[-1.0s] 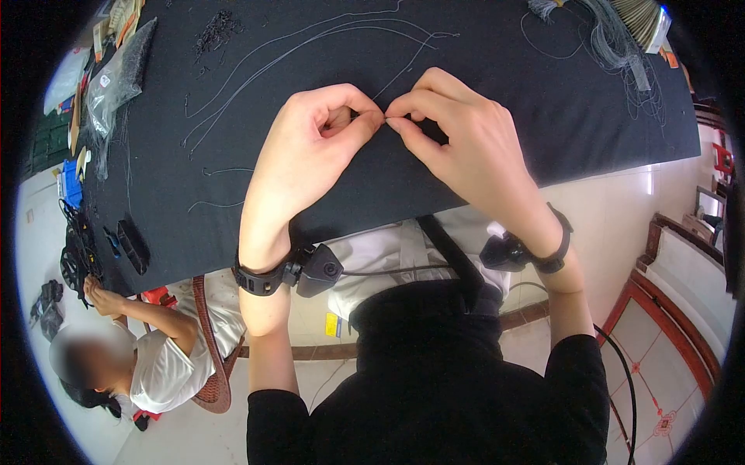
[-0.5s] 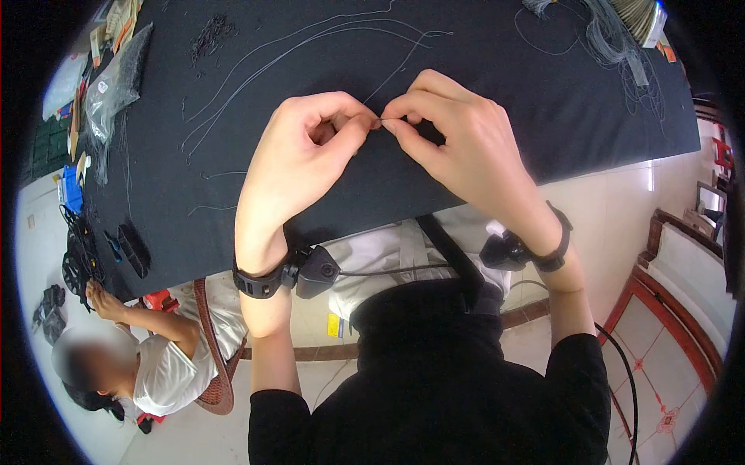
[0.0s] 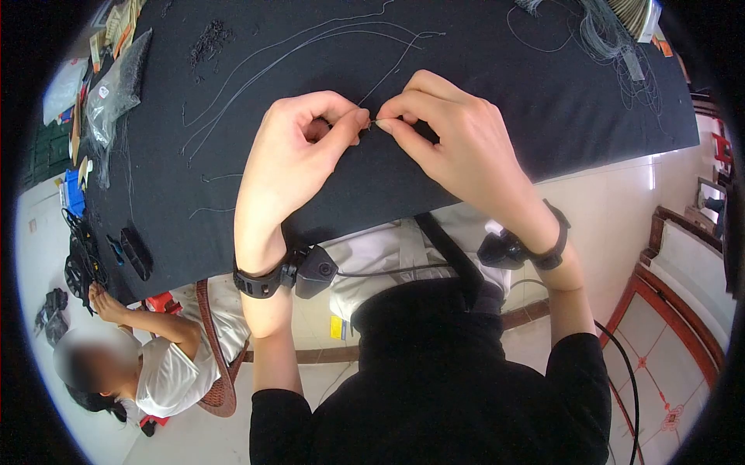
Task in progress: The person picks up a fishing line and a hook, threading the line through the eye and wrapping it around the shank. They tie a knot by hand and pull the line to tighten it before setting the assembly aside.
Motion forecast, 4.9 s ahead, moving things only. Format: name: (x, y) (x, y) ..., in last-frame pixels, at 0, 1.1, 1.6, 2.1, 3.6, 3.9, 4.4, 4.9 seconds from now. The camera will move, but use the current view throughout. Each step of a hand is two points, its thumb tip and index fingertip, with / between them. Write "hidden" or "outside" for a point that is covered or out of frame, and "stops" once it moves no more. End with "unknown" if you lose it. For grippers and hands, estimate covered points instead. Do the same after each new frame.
thin gray fishing line: (374, 121) (379, 122) (382, 118) (380, 125) (377, 124) (388, 126) (381, 121) (365, 118)
small dark fishing hook: (370, 123) (378, 125) (379, 126) (380, 127) (376, 127) (377, 123) (378, 114) (436, 108)
left hand: (358, 116)/(366, 120) (370, 123)/(372, 124) (372, 120)/(372, 123) (366, 128)/(370, 128) (365, 126)/(364, 129) (370, 131)/(372, 128) (367, 112)/(368, 109) (397, 100)/(401, 106)
right hand: (393, 124)/(399, 119) (395, 125)/(400, 122) (394, 124)/(402, 122) (396, 131)/(401, 125) (394, 130)/(401, 124) (400, 128)/(407, 124) (408, 143)/(402, 139) (346, 115)/(275, 144)

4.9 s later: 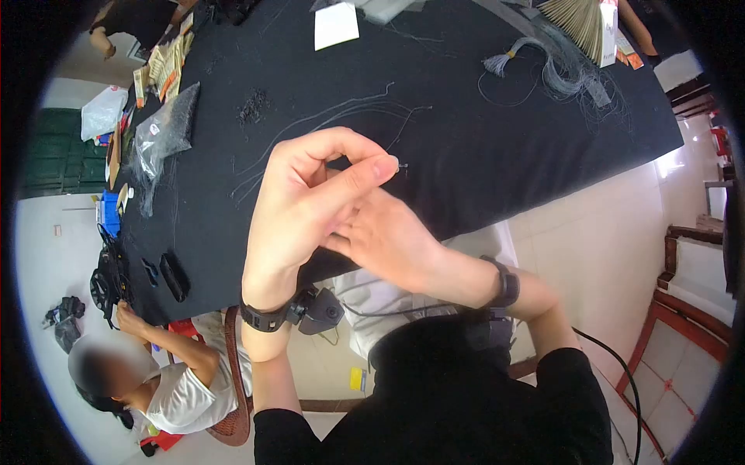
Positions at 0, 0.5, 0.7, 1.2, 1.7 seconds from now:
thin gray fishing line: (370, 176) (353, 173) (384, 145) (367, 98) (352, 116)
small dark fishing hook: (403, 166) (387, 140) (370, 135) (332, 132) (316, 128)
left hand: (381, 163)/(384, 167) (362, 133)/(367, 140) (346, 133)/(355, 132) (317, 129)/(321, 134) (308, 133)/(306, 132)
right hand: (359, 174)/(312, 192) (429, 131)/(410, 134) (495, 98)/(476, 93) (454, 17)/(418, 17) (375, 45)/(354, 53)

